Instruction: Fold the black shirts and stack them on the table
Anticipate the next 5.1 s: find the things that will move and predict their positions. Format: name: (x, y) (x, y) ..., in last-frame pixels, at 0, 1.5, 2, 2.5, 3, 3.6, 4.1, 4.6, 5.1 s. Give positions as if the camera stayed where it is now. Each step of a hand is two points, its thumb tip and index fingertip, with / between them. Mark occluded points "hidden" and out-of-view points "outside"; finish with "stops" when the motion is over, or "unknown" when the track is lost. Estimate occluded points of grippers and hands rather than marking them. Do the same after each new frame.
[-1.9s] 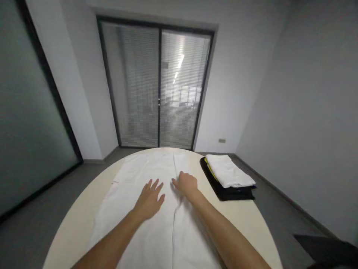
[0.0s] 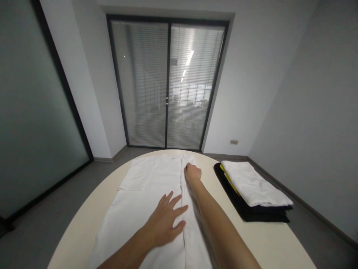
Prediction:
white shirt: (161, 203) (168, 209) (177, 205) (180, 200) (179, 206) (178, 214) (177, 211) (178, 211) (178, 214)
left hand: (183, 224)/(189, 207) (189, 254)/(202, 230) (204, 234)/(213, 215) (207, 213)/(214, 202) (171, 213)/(174, 199) (144, 189)/(149, 188) (141, 192)/(143, 190) (141, 194)/(144, 187) (139, 194)/(144, 187)
right hand: (187, 168)/(188, 169) (185, 181)/(187, 177) (193, 179)/(197, 173) (198, 173)/(202, 168) (198, 177)/(195, 176) outside unknown

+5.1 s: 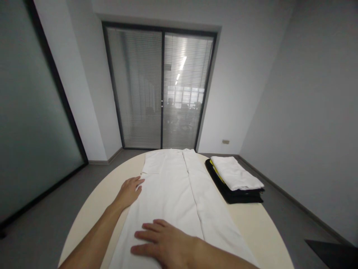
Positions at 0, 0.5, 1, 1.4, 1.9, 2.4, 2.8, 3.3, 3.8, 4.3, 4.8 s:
white shirt: (175, 199) (175, 199) (174, 199) (173, 198) (171, 196) (171, 196) stops
left hand: (140, 186)/(144, 181) (139, 186)/(144, 181) (141, 186)/(144, 176) (143, 185)/(146, 180) (143, 186)/(145, 179) (143, 185)/(145, 179) (144, 186)/(147, 179) (146, 188)/(149, 178) (146, 188)/(148, 177) (147, 188)/(146, 176) (150, 190)/(148, 177)
right hand: outside/(132, 255) outside/(131, 263) outside/(131, 263) (161, 190)/(157, 184) (158, 172)/(157, 171) (159, 171)/(158, 167) (153, 177)/(153, 170) (157, 167)/(159, 162) (156, 164)/(156, 158) (148, 172)/(151, 164) (153, 171)/(153, 170)

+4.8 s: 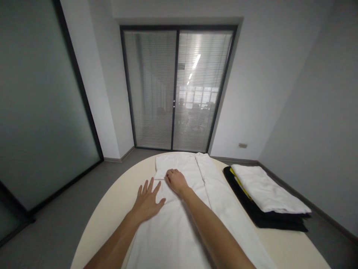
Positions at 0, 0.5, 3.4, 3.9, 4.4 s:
white shirt: (183, 205) (185, 208) (191, 208) (210, 210) (217, 213)
left hand: (163, 199)/(160, 183) (162, 195)/(155, 182) (160, 168)/(160, 168) (183, 161)/(180, 159) unknown
right hand: (166, 177)/(166, 176) (167, 189)/(174, 179) unknown

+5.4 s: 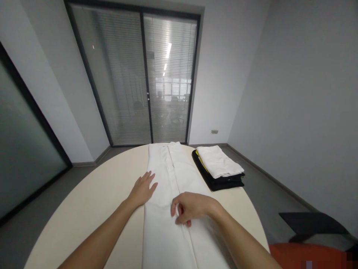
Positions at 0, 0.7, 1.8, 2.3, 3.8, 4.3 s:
white shirt: (176, 193) (173, 192) (173, 192) (163, 201) (164, 187) (163, 186)
left hand: (156, 182)/(155, 174) (155, 183)/(158, 175) (161, 191)/(159, 176) (150, 194)/(149, 189) (158, 194)/(158, 176) (157, 194)/(159, 175)
right hand: (178, 227)/(174, 219) (169, 200)/(168, 195) (167, 189)/(171, 177) (156, 208)/(162, 192) (160, 158)/(162, 153) (159, 153)/(162, 149)

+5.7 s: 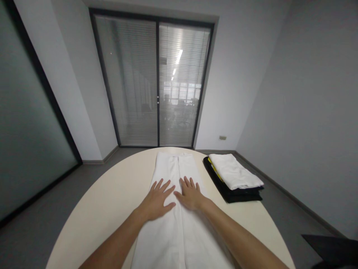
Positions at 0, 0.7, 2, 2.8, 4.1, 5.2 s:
white shirt: (177, 205) (181, 208) (181, 218) (181, 218) (183, 218) (185, 221)
left hand: (174, 204)/(175, 187) (175, 211)/(174, 194) (177, 251)/(189, 247) (191, 263)/(196, 257) outside (184, 248)/(188, 245)
right hand: (176, 190)/(180, 179) (186, 194)/(187, 181) (187, 207)/(181, 208) (186, 208)/(181, 210) (185, 207)/(181, 208) (185, 212)/(181, 193)

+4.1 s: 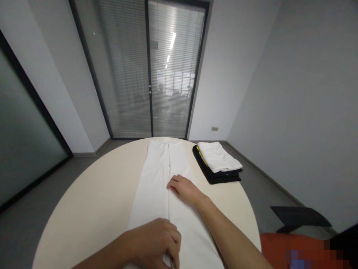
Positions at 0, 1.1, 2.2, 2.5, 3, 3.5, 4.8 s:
left hand: outside (167, 218)/(171, 216) (166, 195)/(167, 179) (167, 185)/(166, 172) (162, 209)/(162, 206) (161, 249)/(163, 236) (144, 230)/(158, 222)
right hand: (172, 187)/(168, 189) (171, 192)/(169, 176) (169, 182)/(169, 170) (169, 175)/(173, 170) (172, 217)/(175, 197) (169, 235)/(172, 218) (175, 243)/(172, 238)

